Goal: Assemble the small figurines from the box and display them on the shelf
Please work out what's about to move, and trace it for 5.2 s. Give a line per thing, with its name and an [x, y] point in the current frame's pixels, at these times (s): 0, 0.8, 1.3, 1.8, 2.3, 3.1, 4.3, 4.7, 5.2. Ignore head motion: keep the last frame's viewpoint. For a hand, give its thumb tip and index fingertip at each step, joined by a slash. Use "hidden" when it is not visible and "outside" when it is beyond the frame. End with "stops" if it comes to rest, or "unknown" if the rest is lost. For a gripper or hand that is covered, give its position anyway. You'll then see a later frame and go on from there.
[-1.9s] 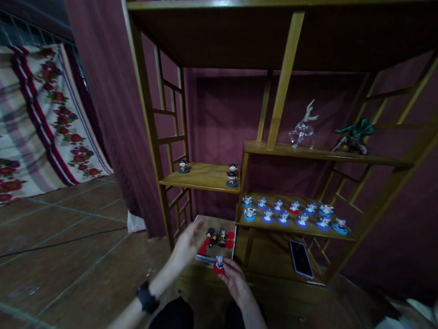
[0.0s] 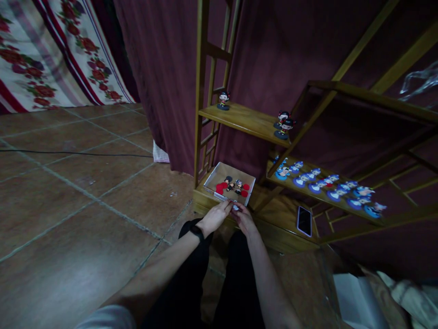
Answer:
white-haired figurine on a red base: [235, 207] [229, 203] [232, 198] [262, 103] [266, 113] stops
left hand: [228, 213]/[237, 205] [233, 209]/[230, 204] [238, 205]/[231, 201] [266, 112]/[259, 104] [268, 123]/[262, 116] [266, 124]/[263, 110] [223, 170]/[223, 169] [218, 172]/[218, 169] [216, 171]/[217, 169]
right hand: [233, 212]/[235, 204] [235, 207]/[233, 204] [236, 205]/[234, 202] [240, 206]/[235, 203] [241, 206]/[238, 204] [240, 206]/[237, 204] [239, 203]/[238, 203] [241, 183]/[239, 181] [236, 182]/[236, 180]

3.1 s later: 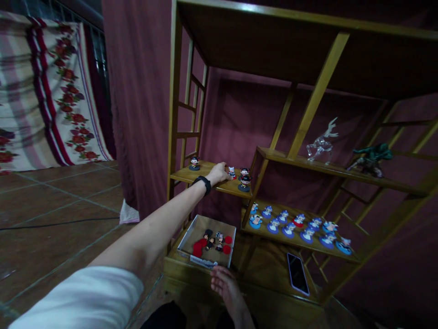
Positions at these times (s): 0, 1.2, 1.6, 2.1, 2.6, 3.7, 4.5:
left hand: [233, 180]/[229, 169] [199, 229]/[198, 226] [195, 230]/[195, 226] [194, 228]/[195, 226] unknown
right hand: [219, 273]/[216, 270] [220, 267]/[219, 267] [222, 238]/[220, 236] [218, 237]/[217, 234] [220, 239]/[221, 238] [216, 235]/[215, 231] [214, 238]/[211, 234]

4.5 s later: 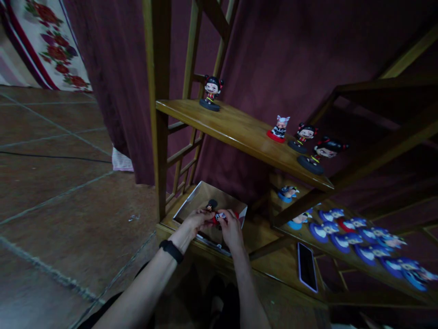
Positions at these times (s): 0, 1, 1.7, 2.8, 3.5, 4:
small white-haired figurine in a dark dress: [221, 217] [215, 211] [217, 211] [218, 207] [222, 210] [220, 210]
round red figurine base: [214, 219] [213, 218] [215, 217] [217, 216] [224, 203] [219, 215]
left hand: [217, 214]/[215, 214] [215, 210]/[214, 213] [216, 212]/[214, 212] [218, 211]/[218, 207] [222, 209]/[222, 201] [220, 207]/[218, 209]
right hand: [221, 218]/[218, 212] [219, 214]/[218, 212] [218, 216]/[219, 212] [223, 212]/[222, 210] [230, 210]/[231, 203] [225, 211]/[225, 207]

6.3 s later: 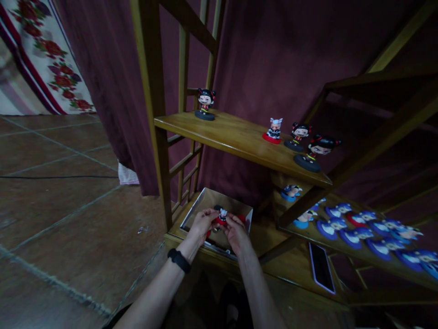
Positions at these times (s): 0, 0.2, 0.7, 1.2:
small white-haired figurine in a dark dress: [223, 215] [220, 213] [222, 226] [234, 280]
round red figurine base: [222, 222] [220, 221] [221, 236] hidden
left hand: [221, 212]/[220, 214] [220, 213]/[219, 212] [224, 235]/[223, 229] [226, 301]/[231, 280]
right hand: [227, 217]/[227, 214] [227, 217]/[225, 213] [226, 234]/[225, 229] [230, 295]/[233, 277]

